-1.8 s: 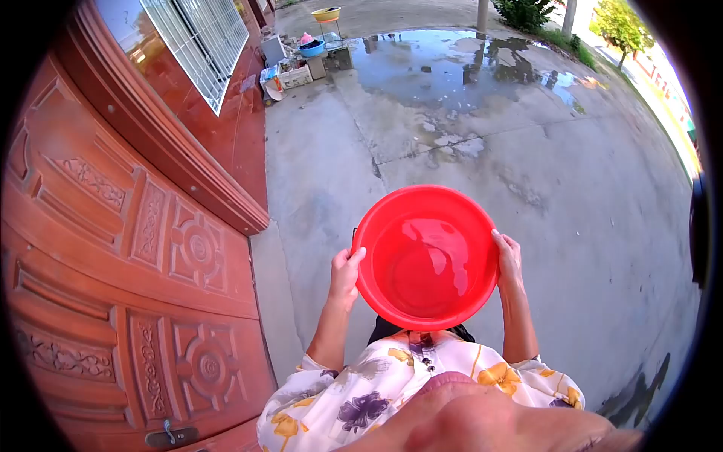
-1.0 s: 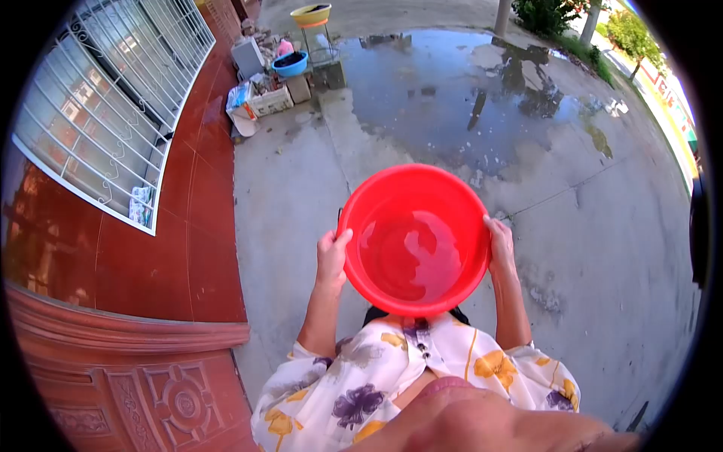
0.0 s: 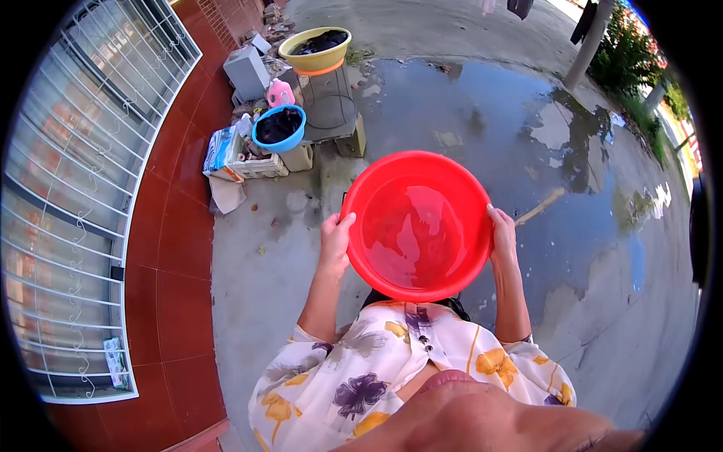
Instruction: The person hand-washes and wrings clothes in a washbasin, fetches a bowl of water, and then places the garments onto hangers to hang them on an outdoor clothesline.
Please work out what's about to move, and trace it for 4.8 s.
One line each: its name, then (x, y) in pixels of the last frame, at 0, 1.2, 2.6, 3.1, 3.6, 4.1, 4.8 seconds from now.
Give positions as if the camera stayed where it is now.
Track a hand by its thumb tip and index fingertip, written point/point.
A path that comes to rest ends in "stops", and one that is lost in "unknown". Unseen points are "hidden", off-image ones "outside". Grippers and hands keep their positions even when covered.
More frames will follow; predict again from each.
red plastic basin: (417, 226) (386, 24) (326, 52) stops
black shorts: (319, 43) (319, 43) (319, 43) (319, 43) (319, 43) (319, 43) (314, 59)
left hand: (351, 215)/(353, 216) (362, 34)/(363, 35) (324, 60)/(324, 61) (322, 62)/(322, 64) (351, 65)/(351, 69) (335, 18)/(329, 15) (320, 62)/(310, 68)
right hand: (489, 205)/(481, 211) (402, 11)/(401, 15) (321, 45)/(323, 49) (321, 45)/(321, 49) (328, 54)/(324, 54) (315, 15)/(307, 14) (316, 52)/(306, 57)

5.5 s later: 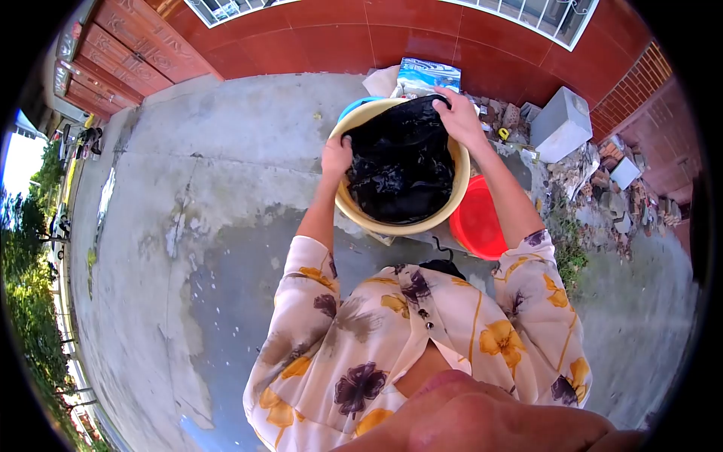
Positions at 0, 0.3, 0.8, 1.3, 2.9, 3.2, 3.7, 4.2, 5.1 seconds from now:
black shorts: (400, 158) (395, 154) (397, 170) (397, 169) (373, 87) (395, 167) (398, 163) (398, 171) (397, 170)
left hand: (348, 137)/(345, 137) (338, 116)/(333, 110) (393, 164)/(383, 146) (372, 134)/(366, 137) outside (363, 145)/(359, 140) (396, 178)/(397, 149) (390, 153)/(386, 153) (376, 148)/(378, 135)
right hand: (435, 101)/(436, 90) (444, 104)/(444, 96) (405, 150)/(408, 142) (430, 137)/(432, 140) outside (432, 132)/(429, 130) (410, 168)/(414, 148) (423, 147)/(427, 148) (430, 136)/(431, 131)

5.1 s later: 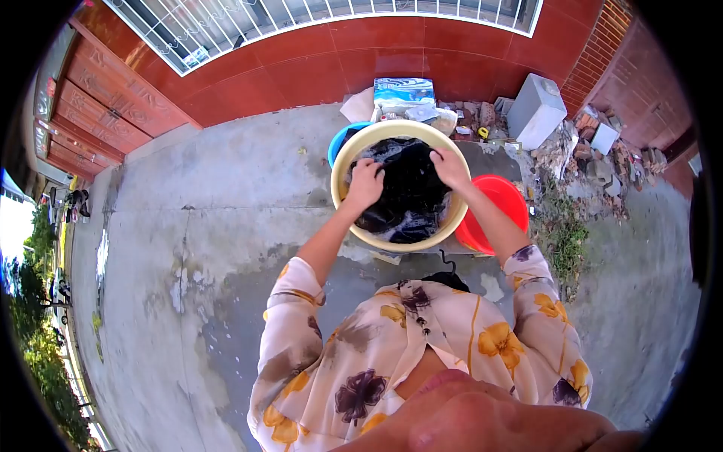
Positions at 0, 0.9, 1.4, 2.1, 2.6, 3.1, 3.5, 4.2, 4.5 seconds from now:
black shorts: (406, 190) (406, 191) (404, 160) (410, 126) (412, 131) (417, 166) (416, 150) (411, 122) (418, 158)
left hand: (382, 172)/(382, 160) (389, 175)/(382, 176) (401, 63)/(390, 57) (399, 169)/(391, 155) (397, 41)/(399, 20) (421, 97)/(432, 88) (398, 141)/(400, 127) (398, 96)/(399, 64) (368, 204)/(353, 183)
right hand: (430, 152)/(429, 148) (429, 163)/(427, 160) (386, 108)/(388, 74) (439, 63)/(427, 48) (465, 160)/(460, 162) (435, 158)/(452, 96) (435, 122)/(428, 101) (413, 142)/(419, 134) (433, 138)/(438, 125)

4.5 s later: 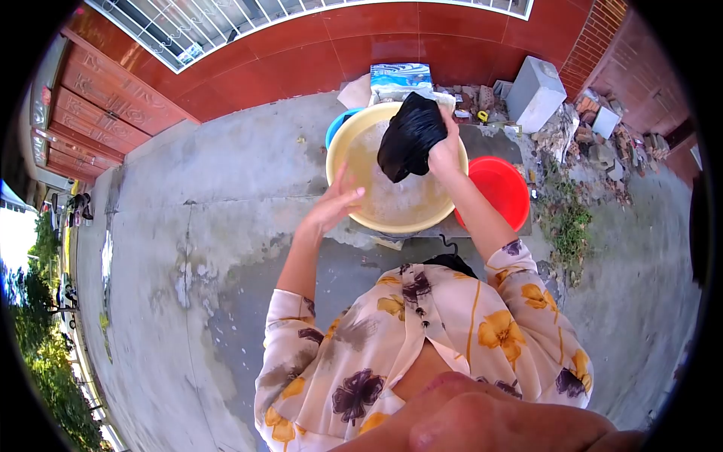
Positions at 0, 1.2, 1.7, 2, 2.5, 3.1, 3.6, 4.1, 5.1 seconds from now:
black shorts: (410, 137) (390, 174) (375, 180) (392, 176) (401, 181) (406, 188) (426, 192) (541, 296) outside
left hand: (361, 185)/(347, 165) (374, 156)/(390, 153) (358, 163)/(375, 153) (355, 159)/(373, 152) (387, 162)/(385, 156) (393, 170)/(394, 161) (417, 174)/(414, 163) (541, 272)/(554, 264) outside
right hand: (424, 117)/(429, 104) (395, 157)/(385, 157) (378, 165)/(370, 154) (403, 157)/(398, 146) (403, 162)/(399, 168) (400, 171)/(397, 180) (420, 176)/(418, 185) (554, 300)/(564, 292) outside

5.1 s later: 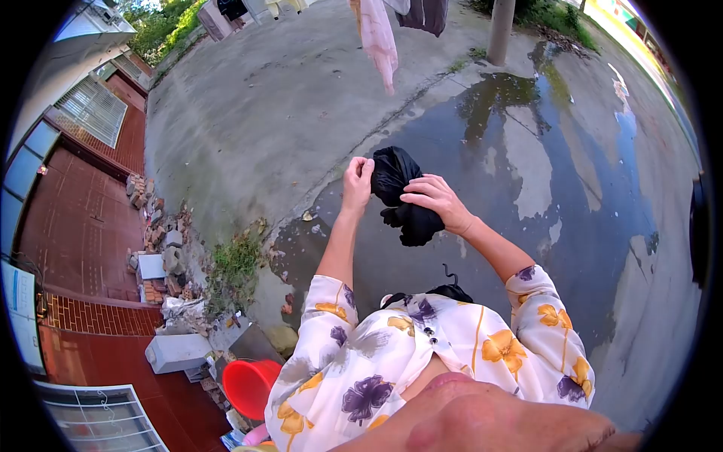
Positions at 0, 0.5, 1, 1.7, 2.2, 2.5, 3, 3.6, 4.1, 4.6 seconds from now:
black shorts: (403, 192) (406, 126) (436, 103) (467, 73) (459, 44) (449, 34) (452, 17) (455, 32) (440, 29) (434, 26)
left hand: (371, 159)/(371, 164) (411, 89)/(406, 87) (431, 81)/(426, 78) (449, 74)/(446, 71) (437, 30)/(435, 27) (424, 24)/(423, 20) (426, 21)/(421, 14) (434, 5)/outside (407, 20)/(410, 18) (406, 7)/(410, 10)
right hand: (420, 207)/(405, 196) (441, 112)/(437, 111) (456, 74)/(451, 76) (468, 36)/(464, 41) (487, 44)/(481, 31) (481, 26)/(474, 23) outside (464, 41)/(459, 33) (463, 9)/(457, 7) (450, 8)/(447, 7)

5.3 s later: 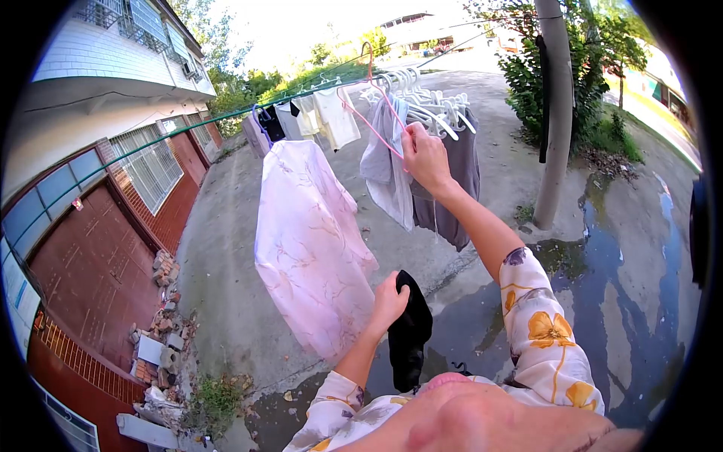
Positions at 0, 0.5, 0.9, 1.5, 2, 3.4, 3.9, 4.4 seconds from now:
black shorts: (410, 330) (403, 319) (410, 292) (426, 309) (426, 306) (472, 318) (477, 301) (513, 264)
pink wire hanger: (376, 111) (421, 183) (456, 232) (428, 258) (426, 289) (466, 276) (476, 262) (511, 216)
left hand: (404, 286)/(399, 277) (386, 260)/(387, 253) (397, 240)/(391, 237) (413, 248)/(410, 247) (393, 246)/(396, 243) (428, 287)/(423, 267) (443, 251)/(435, 251) (477, 209)/(468, 211)
right hand: (402, 135)/(406, 136) (434, 195)/(422, 196) (473, 247)/(452, 253) (475, 260)/(467, 278) (464, 282)/(463, 296) (466, 251)/(478, 265) (505, 265)/(505, 246) (551, 232)/(556, 228)

